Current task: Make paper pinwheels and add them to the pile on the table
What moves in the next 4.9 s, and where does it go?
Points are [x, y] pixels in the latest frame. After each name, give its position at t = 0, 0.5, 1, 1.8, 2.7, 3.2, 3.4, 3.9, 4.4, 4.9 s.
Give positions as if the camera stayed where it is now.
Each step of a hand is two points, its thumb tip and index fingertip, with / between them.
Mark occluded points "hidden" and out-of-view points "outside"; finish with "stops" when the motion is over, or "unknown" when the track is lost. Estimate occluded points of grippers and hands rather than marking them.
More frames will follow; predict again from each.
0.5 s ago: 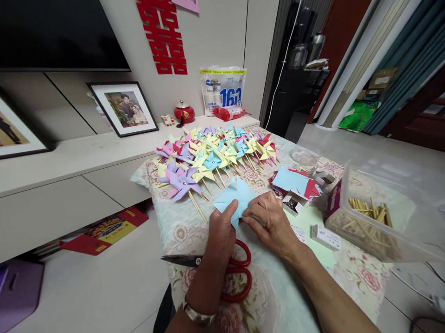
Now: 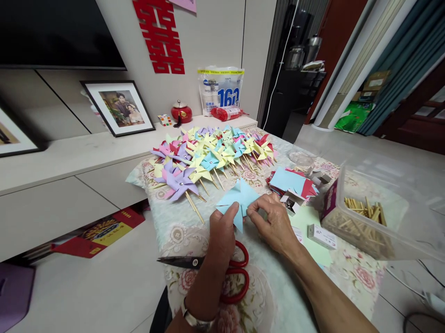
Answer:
light blue paper pinwheel: [238, 202] [241, 202] [242, 202] [242, 203] [253, 225] [253, 226] [254, 217] [254, 212] [243, 208] [232, 201]
left hand: [239, 203]/[241, 204] [242, 204]/[246, 206] [247, 206]/[247, 209] [246, 208]/[245, 208] [244, 228]/[246, 229] [249, 225]/[248, 224] [252, 199]/[249, 199] [261, 213]/[255, 219] [249, 209]/[246, 212] [237, 202]/[235, 206]
right hand: [251, 209]/[250, 218] [251, 207]/[252, 217] [252, 206]/[253, 216] [258, 201]/[258, 193] [255, 229]/[247, 190] [257, 228]/[246, 191] [260, 219]/[254, 183] [259, 214]/[256, 182] [257, 206]/[257, 185] [248, 218]/[241, 219]

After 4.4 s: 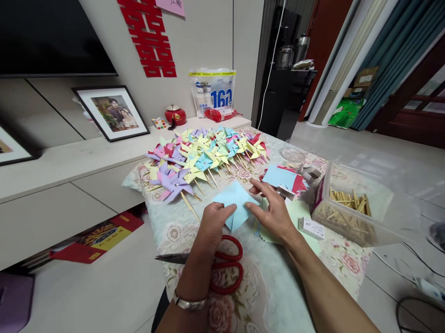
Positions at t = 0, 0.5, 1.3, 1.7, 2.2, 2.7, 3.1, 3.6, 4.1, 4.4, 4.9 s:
light blue paper pinwheel: [235, 204] [224, 199] [231, 200] [233, 200] [234, 200] [234, 201] [233, 201] [235, 214] [239, 225] stops
left hand: [240, 205]/[238, 208] [229, 199]/[227, 204] [239, 203]/[238, 208] [241, 204]/[239, 205] [240, 206]/[238, 208] [242, 207]/[238, 212] [238, 208]/[235, 217] [229, 220]/[222, 222] [231, 226]/[227, 222] stops
right hand: [248, 203]/[248, 182] [240, 214]/[234, 215] [244, 206]/[246, 213] [246, 205]/[247, 212] [245, 207]/[245, 213] [245, 207]/[245, 213] [245, 205]/[244, 208] [249, 205]/[244, 183] [241, 226]/[234, 193] stops

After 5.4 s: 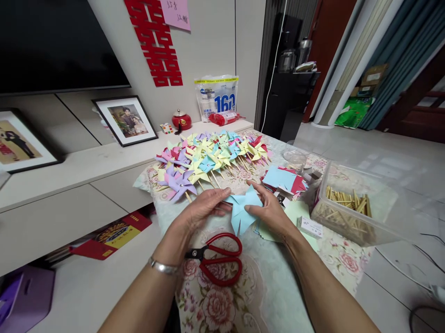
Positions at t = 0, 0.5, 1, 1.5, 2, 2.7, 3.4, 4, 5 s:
light blue paper pinwheel: [243, 209] [243, 207] [228, 200] [226, 199] [232, 203] [234, 205] [233, 205] [233, 215] [238, 219]
left hand: [234, 191]/[236, 199] [245, 205]/[240, 210] [230, 199]/[229, 203] [229, 200]/[228, 203] [235, 203]/[233, 209] [239, 206]/[238, 210] [238, 208]/[233, 215] [230, 216]/[223, 219] [232, 221]/[224, 216]
right hand: [247, 208]/[246, 181] [246, 206]/[246, 181] [245, 204]/[240, 194] [235, 214]/[234, 217] [241, 208]/[241, 213] [242, 209]/[242, 214] [242, 209]/[242, 212] [240, 216]/[237, 187] [241, 219]/[234, 192]

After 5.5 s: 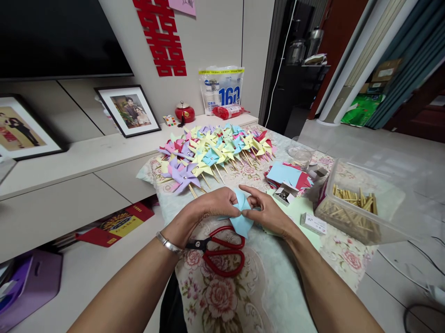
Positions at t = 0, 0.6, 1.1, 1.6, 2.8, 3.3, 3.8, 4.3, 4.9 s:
light blue paper pinwheel: [241, 214] [245, 201] [245, 198] [244, 198] [244, 200] [227, 196] [227, 194] [235, 197] [237, 198]
left hand: [236, 215]/[229, 210] [240, 193]/[242, 198] [249, 196]/[247, 200] [247, 196]/[245, 201] [249, 199]/[247, 202] [232, 193]/[229, 199] [232, 193]/[229, 200] [239, 197]/[239, 199] [242, 198]/[241, 201]
right hand: [245, 213]/[238, 187] [250, 199]/[252, 174] [249, 197]/[252, 175] [247, 203]/[247, 178] [247, 203]/[246, 179] [247, 201]/[242, 194] [239, 206]/[238, 208] [246, 201]/[246, 207] [247, 201]/[248, 208]

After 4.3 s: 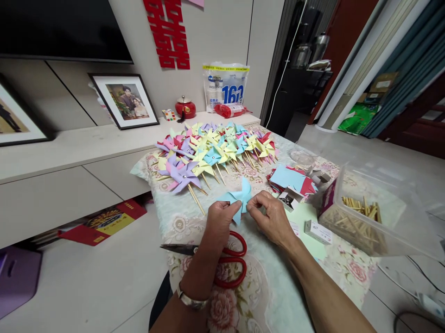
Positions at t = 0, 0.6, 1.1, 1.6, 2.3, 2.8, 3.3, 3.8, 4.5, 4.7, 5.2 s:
right hand: [251, 205]/[251, 212] [252, 206]/[252, 213] [251, 206]/[252, 213] [249, 205]/[249, 210] [293, 199]/[288, 204] [289, 199]/[285, 203] [290, 199]/[287, 203] [288, 200]/[285, 205] [288, 200]/[285, 204] [290, 198]/[287, 201] [277, 194]/[277, 197]

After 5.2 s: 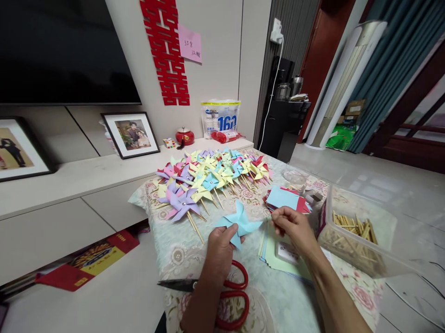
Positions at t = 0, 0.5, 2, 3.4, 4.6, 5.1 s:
light blue paper pinwheel: [238, 224] [229, 220] [230, 221] [248, 229] [243, 223] [242, 223]
small metal pin: [272, 219] [254, 229] [251, 228] hidden hidden hidden
left hand: [240, 224]/[239, 226] [233, 220]/[231, 219] [233, 221]/[231, 221] [250, 228]/[252, 229] stops
right hand: [273, 217]/[274, 220] [261, 229]/[258, 234] [251, 229]/[251, 231] [251, 226]/[250, 232] stops

